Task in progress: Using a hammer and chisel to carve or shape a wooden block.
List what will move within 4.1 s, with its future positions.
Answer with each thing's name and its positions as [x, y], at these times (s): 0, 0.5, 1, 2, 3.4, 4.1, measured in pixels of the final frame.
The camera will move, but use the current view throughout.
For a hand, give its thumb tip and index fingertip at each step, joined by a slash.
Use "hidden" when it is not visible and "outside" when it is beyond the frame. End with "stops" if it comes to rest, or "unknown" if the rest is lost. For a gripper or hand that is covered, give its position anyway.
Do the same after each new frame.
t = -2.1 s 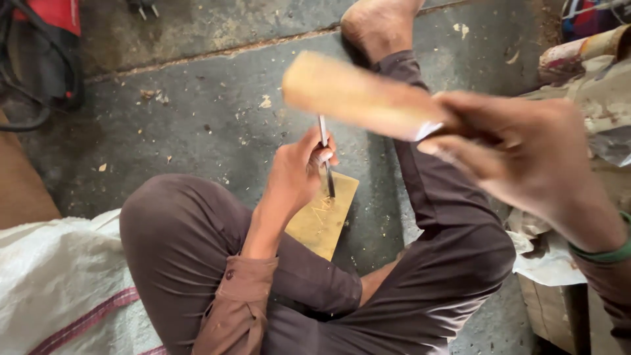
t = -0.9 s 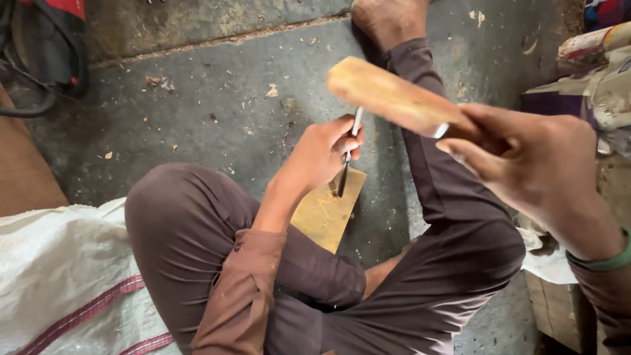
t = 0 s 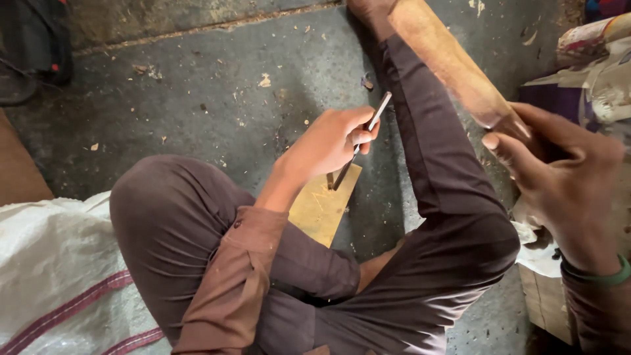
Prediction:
wooden mallet: [467, 81] [463, 110] [507, 135] [464, 227] [473, 243] [459, 241]
thin metal chisel: [361, 140] [371, 146] [377, 158] [398, 192] [390, 194] [387, 186]
left hand: [367, 132]/[365, 134] [382, 136]/[378, 139] [387, 150]/[392, 157] [393, 192]/[403, 205] [394, 202]/[395, 210] [389, 190]/[389, 198]
right hand: [485, 135]/[498, 110] [496, 159]/[508, 138] [516, 190]/[528, 174] [444, 280]/[452, 265] [422, 287]/[436, 270] [414, 285]/[427, 268]

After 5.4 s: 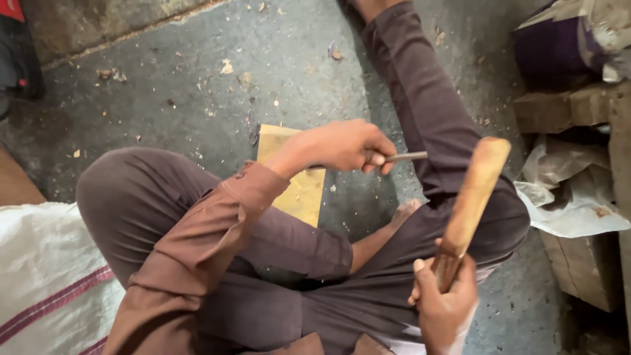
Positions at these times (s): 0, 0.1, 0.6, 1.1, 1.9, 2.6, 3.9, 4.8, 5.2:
wooden mallet: [469, 212] [475, 210] [439, 170] [453, 180] [464, 183] [529, 205] [476, 179] [479, 136] [459, 110]
thin metal chisel: [375, 160] [370, 157] [355, 139] [360, 138] [356, 127] [272, 94] [283, 117] [294, 106] [296, 105]
left hand: [377, 167]/[379, 173] [375, 162]/[376, 168] [368, 142]/[368, 144] [370, 138]/[371, 144] [366, 131]/[370, 135] [277, 85]/[283, 82] [289, 109]/[290, 107] [300, 90]/[301, 97] [304, 91]/[305, 98]
right hand: [418, 263]/[436, 243] [425, 263]/[443, 243] [437, 231]/[460, 202] [424, 241]/[439, 221] [443, 244]/[461, 218] [489, 260]/[497, 234] [433, 240]/[447, 214] [440, 217]/[452, 189] [421, 196]/[432, 169]

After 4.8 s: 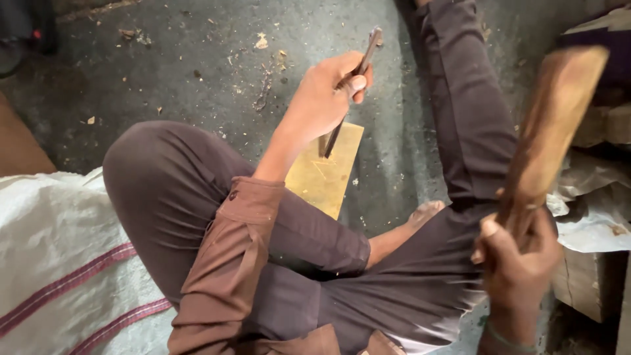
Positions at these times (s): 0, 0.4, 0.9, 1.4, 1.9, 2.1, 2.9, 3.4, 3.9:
wooden mallet: [542, 148] [534, 118] [454, 75] [498, 37] [447, 93] [535, 62] [542, 113] [542, 236] [543, 236]
thin metal chisel: [352, 93] [355, 92] [356, 97] [358, 97] [359, 109] [362, 104] [359, 92] [348, 98] [366, 127]
left hand: [362, 77]/[361, 84] [367, 78]/[366, 86] [370, 79]/[369, 88] [368, 86]/[364, 94] [374, 95]/[372, 98] [373, 94]/[369, 99] [366, 87]/[368, 92] [361, 107]/[364, 109] [392, 118]/[368, 122]
right hand: [490, 225]/[500, 197] [481, 202]/[489, 176] [481, 135]/[495, 94] [506, 105]/[505, 70] [476, 151]/[496, 123] [531, 127]/[527, 95] [532, 186]/[516, 188] [479, 278]/[483, 264] [479, 275]/[482, 262]

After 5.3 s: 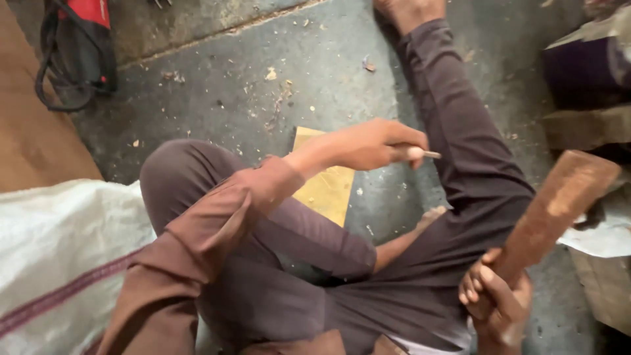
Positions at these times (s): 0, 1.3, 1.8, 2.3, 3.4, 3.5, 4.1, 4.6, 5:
wooden mallet: [544, 219] [548, 222] [548, 219] [535, 206] [526, 201] [526, 199] [518, 197] stops
thin metal chisel: [394, 152] [405, 164] [403, 154] [266, 157] [273, 164] stops
left hand: [419, 153]/[416, 161] [439, 162]/[422, 177] [436, 148]/[422, 163] [242, 144]/[251, 148] [254, 157]/[257, 169] [257, 157]/[260, 171] [256, 156]/[259, 171] [258, 157]/[259, 170] [253, 155]/[257, 171]
right hand: [486, 274]/[488, 258] [491, 276]/[491, 257] [492, 273]/[489, 259] [483, 262]/[483, 253] [474, 257]/[475, 242] [471, 256]/[473, 241] [466, 255]/[468, 241] stops

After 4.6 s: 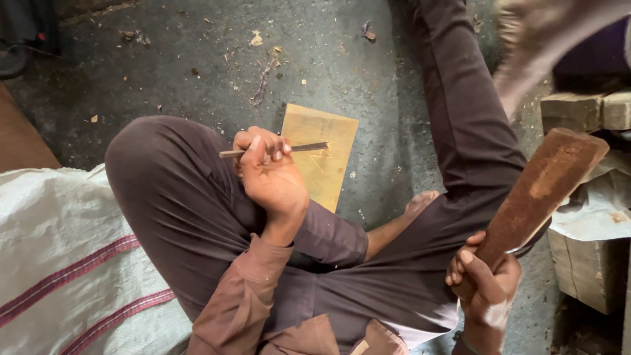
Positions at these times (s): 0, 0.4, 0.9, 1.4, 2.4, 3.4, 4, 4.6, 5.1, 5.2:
wooden mallet: [530, 200] [527, 203] [448, 163] [346, 175] [333, 171] [471, 186] [441, 186] [425, 204] [378, 198] [384, 201]
thin metal chisel: [273, 150] [273, 152] [299, 151] hidden hidden [306, 139] [310, 142] hidden hidden hidden
left hand: [258, 143]/[258, 158] [251, 140]/[254, 158] [306, 141]/[310, 153] [310, 142]/[313, 152] [309, 154]/[313, 145] [303, 123]/[300, 137] [317, 129]/[315, 139] [329, 135]/[332, 135] [332, 138]/[329, 132] [322, 131]/[321, 131]
right hand: [467, 255]/[471, 241] [464, 256]/[468, 242] [442, 231]/[481, 194] [418, 216]/[399, 194] [424, 214]/[394, 189] [506, 254]/[527, 222] [490, 251]/[507, 217] [506, 266]/[524, 255] [455, 258]/[423, 229] [459, 262]/[445, 236]

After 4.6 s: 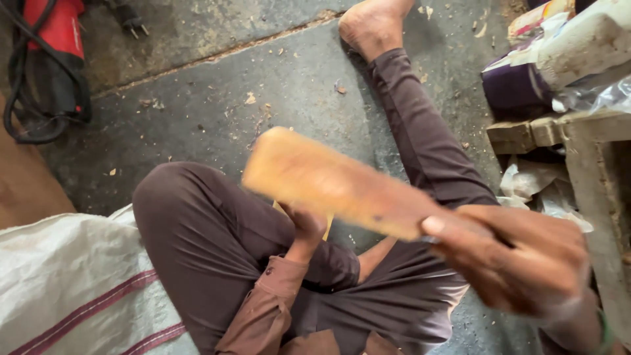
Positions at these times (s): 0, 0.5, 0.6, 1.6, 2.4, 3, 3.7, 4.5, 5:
wooden mallet: [365, 197] [339, 206] [345, 208] [498, 209] [497, 204] [481, 208] stops
thin metal chisel: hidden hidden hidden [288, 154] [343, 130] [258, 143] [253, 144] [280, 143] [265, 142]
flat yellow wooden block: [323, 222] [323, 222] [323, 222] [323, 222] [323, 222] [313, 198] [301, 198] stops
left hand: [304, 172]/[307, 172] [307, 173]/[304, 169] [298, 169]/[297, 169] [258, 141]/[287, 151] [359, 134]/[352, 126] [308, 182]/[294, 143] [298, 163]/[296, 142] [260, 107]/[284, 133] [232, 100]/[259, 129]
right hand: [431, 235]/[427, 216] [407, 246]/[374, 223] [411, 249]/[391, 226] [489, 255]/[510, 251] [490, 252]/[507, 243] [477, 251]/[494, 242] [474, 248]/[492, 240] [473, 250]/[494, 243] [472, 254]/[491, 247]

